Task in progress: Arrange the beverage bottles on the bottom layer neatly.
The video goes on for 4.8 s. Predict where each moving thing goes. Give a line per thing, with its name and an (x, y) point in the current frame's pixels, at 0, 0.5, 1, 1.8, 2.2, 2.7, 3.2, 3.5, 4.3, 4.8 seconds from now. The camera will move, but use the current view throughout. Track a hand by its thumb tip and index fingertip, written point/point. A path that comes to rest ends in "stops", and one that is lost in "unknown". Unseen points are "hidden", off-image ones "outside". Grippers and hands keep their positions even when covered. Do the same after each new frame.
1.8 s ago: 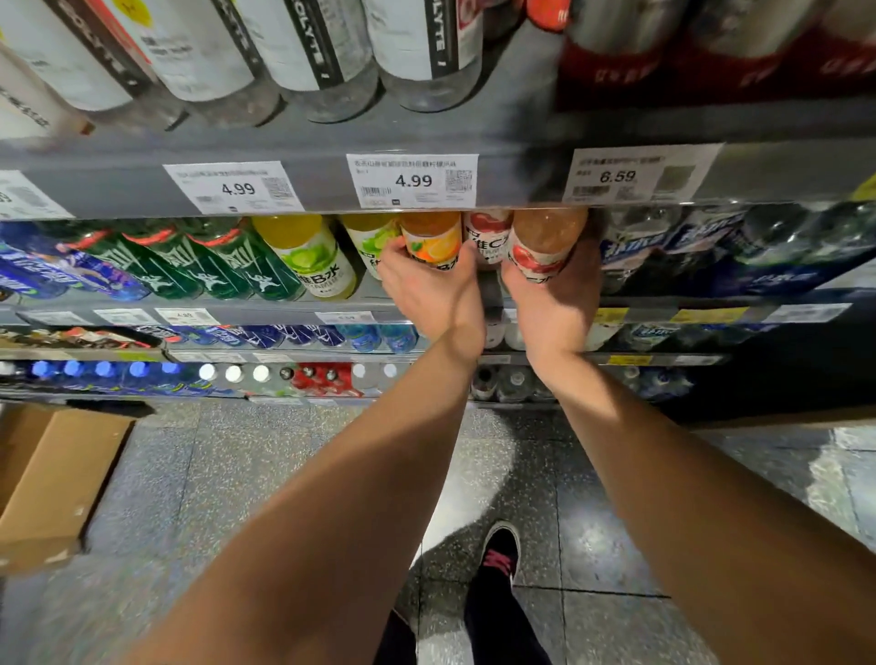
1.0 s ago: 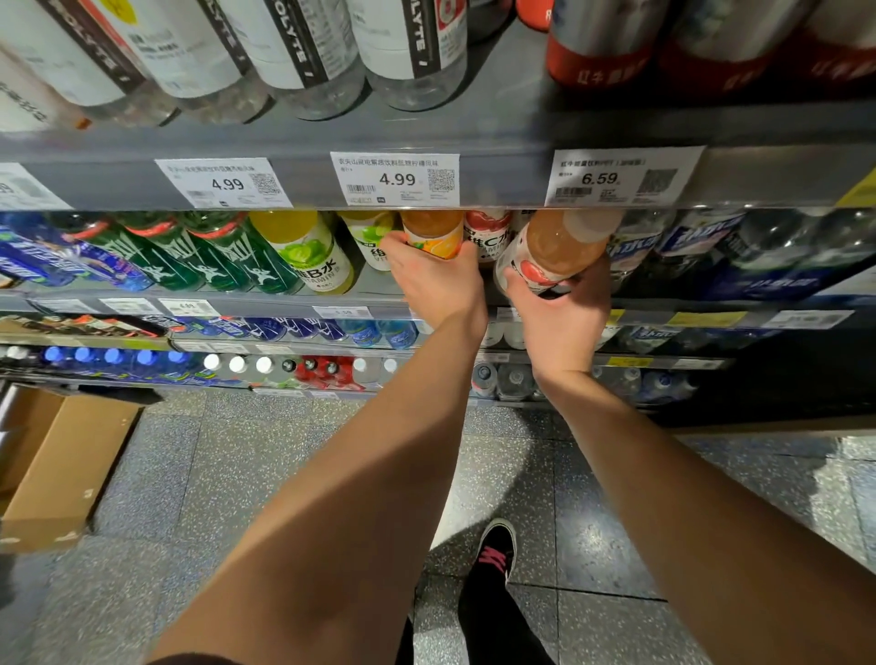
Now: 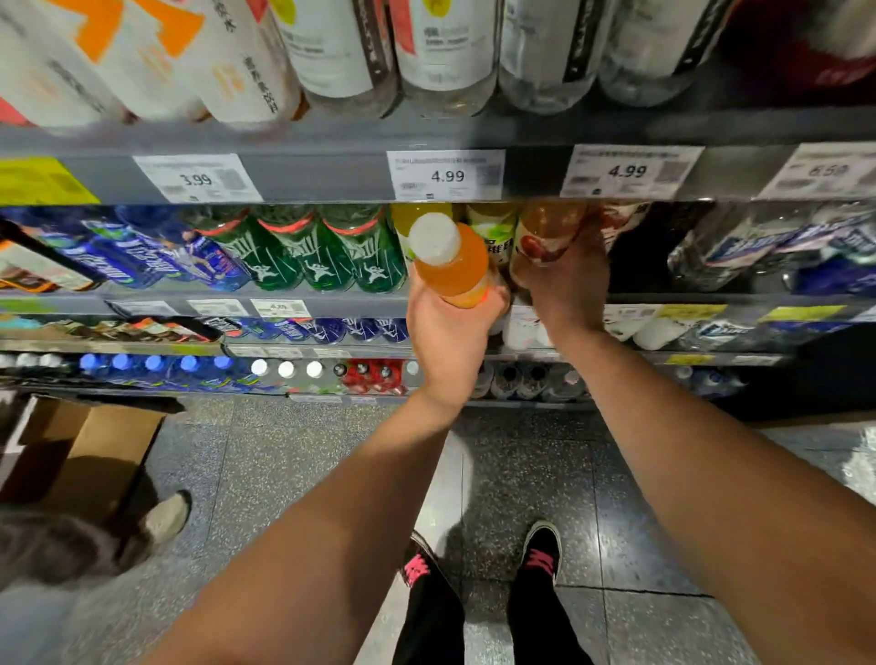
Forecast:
orange vitamin drink bottle: (453, 269) (564, 278) (723, 271) (681, 245) (688, 246) (688, 246) hidden hidden hidden hidden
pink cherry vitamin drink bottle: (545, 233) (535, 232) (552, 245) (542, 245) (544, 254) (544, 254) (544, 254) (544, 254) hidden hidden
left hand: (498, 290)/(461, 275) (565, 310)/(541, 282) (573, 302)/(553, 274) (559, 275)/(518, 258) (566, 293)/(535, 279) (481, 211)/(469, 225) unknown
right hand: (510, 251)/(566, 221) (534, 305)/(561, 280) (647, 279)/(698, 251) (629, 262)/(676, 225) (627, 274)/(636, 283) (552, 248)/(567, 271) unknown

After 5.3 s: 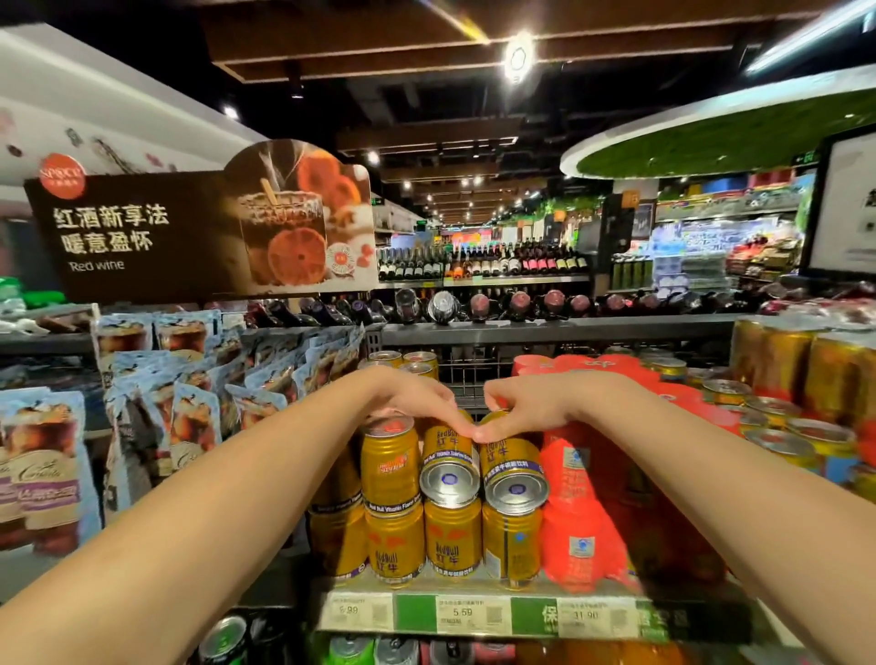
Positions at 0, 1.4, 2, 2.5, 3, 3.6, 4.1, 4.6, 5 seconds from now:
left hand: (476, 440)/(450, 432) (481, 470)/(464, 410) (470, 458)/(470, 420) (478, 458)/(464, 389) (467, 642)/(447, 615) outside outside outside outside
right hand: (471, 436)/(496, 417) (498, 474)/(481, 406) (504, 469)/(478, 412) (510, 476)/(492, 394) (525, 614)/(512, 558) outside outside outside outside

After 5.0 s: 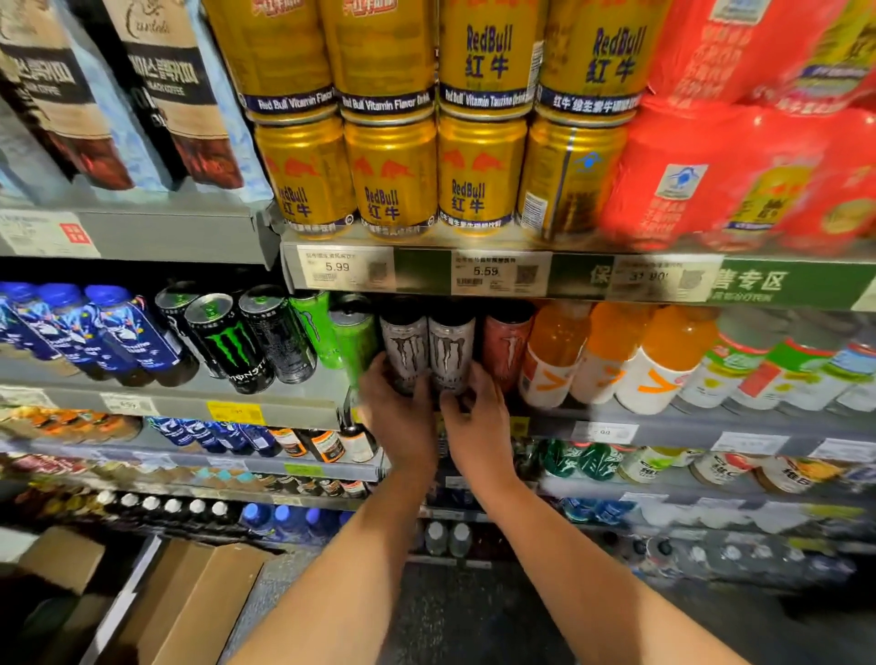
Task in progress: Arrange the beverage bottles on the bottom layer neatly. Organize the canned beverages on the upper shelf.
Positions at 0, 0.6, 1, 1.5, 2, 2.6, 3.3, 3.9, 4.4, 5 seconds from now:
left hand: (427, 366)/(389, 352) (436, 377)/(416, 368) (403, 373)/(372, 372) (375, 371)/(335, 354) (375, 375)/(342, 349) (376, 376)/(347, 352) (412, 388)/(376, 370) (572, 393)/(537, 376) (578, 386)/(530, 364) (742, 409)/(715, 388)
right hand: (442, 392)/(461, 361) (479, 396)/(497, 369) (464, 393)/(506, 357) (453, 395)/(486, 363) (413, 405)/(423, 386) (399, 389)/(414, 358) (438, 392)/(441, 372) (643, 404)/(669, 380) (658, 418)/(683, 377) (812, 414)/(857, 391)

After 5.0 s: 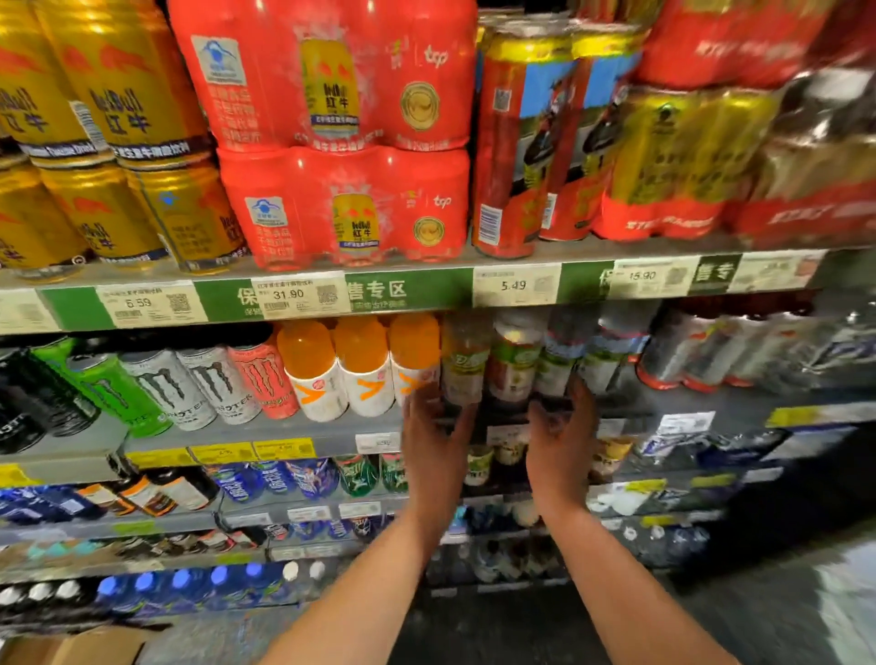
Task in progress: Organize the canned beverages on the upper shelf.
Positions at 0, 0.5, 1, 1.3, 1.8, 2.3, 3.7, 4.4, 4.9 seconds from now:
left hand: (471, 404)/(446, 387) (575, 393)/(549, 367) (542, 371)/(502, 361) (534, 375)/(494, 360) (597, 392)/(577, 384) (707, 361)/(657, 349) (751, 369)/(678, 340) (770, 364)/(706, 344) (851, 383)/(816, 368)
right hand: (534, 400)/(569, 375) (594, 397)/(618, 359) (613, 385)/(624, 353) (612, 386)/(626, 350) (659, 403)/(673, 373) (723, 385)/(746, 349) (764, 382)/(796, 341) (781, 401)/(794, 359) outside

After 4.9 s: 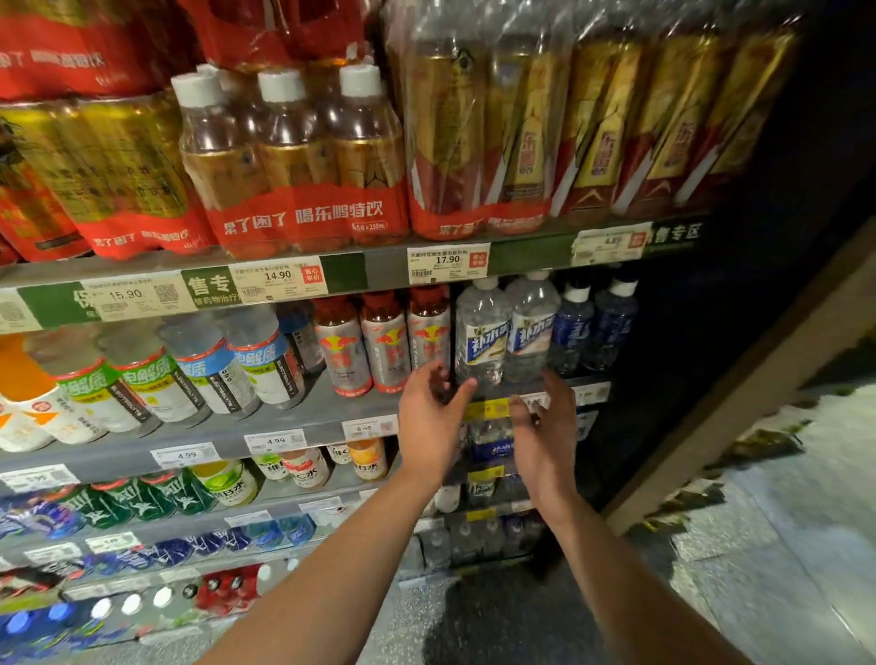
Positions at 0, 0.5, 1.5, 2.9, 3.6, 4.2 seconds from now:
left hand: (473, 378)/(451, 365) (487, 359)/(466, 338) (571, 355)/(556, 347) (409, 515)/(398, 513) (423, 446)/(408, 435) (360, 484)/(349, 481)
right hand: (516, 398)/(540, 369) (521, 377)/(539, 335) (600, 362)/(636, 328) (452, 500)/(463, 478) (440, 466)/(459, 432) (398, 479)/(408, 456)

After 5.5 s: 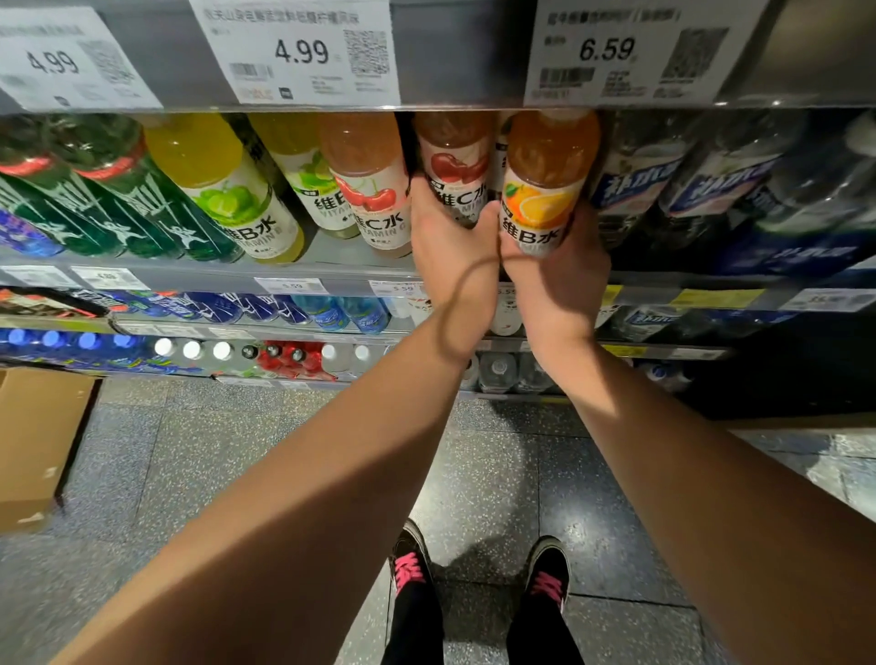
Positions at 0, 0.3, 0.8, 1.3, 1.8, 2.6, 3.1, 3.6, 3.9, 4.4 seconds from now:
pink cherry vitamin drink bottle: (456, 167) (459, 167) (458, 187) stops
yellow lime vitamin drink bottle: (312, 175) (312, 175) (312, 175) (312, 175) (312, 175) (314, 177) (322, 165) (325, 183) (331, 188) (331, 188)
yellow lime vitamin drink bottle: (227, 192) (227, 192) (227, 192) (227, 192) (227, 192) (227, 192) (227, 192) (227, 192) (221, 184) (239, 170)
left hand: (491, 202)/(432, 186) (487, 189)/(435, 192) (494, 228)/(435, 196) (421, 220)/(351, 200) (418, 231)/(366, 212) (350, 214)/(279, 188) (362, 184)/(308, 193) (360, 238)/(315, 191) (273, 229)/(220, 212) (289, 199)/(232, 190)
right hand: (501, 211)/(561, 208) (500, 226)/(567, 203) (498, 230)/(560, 203) (495, 237)/(553, 205) (495, 237)/(551, 210) (496, 252)/(557, 206) (494, 246)/(561, 208) stops

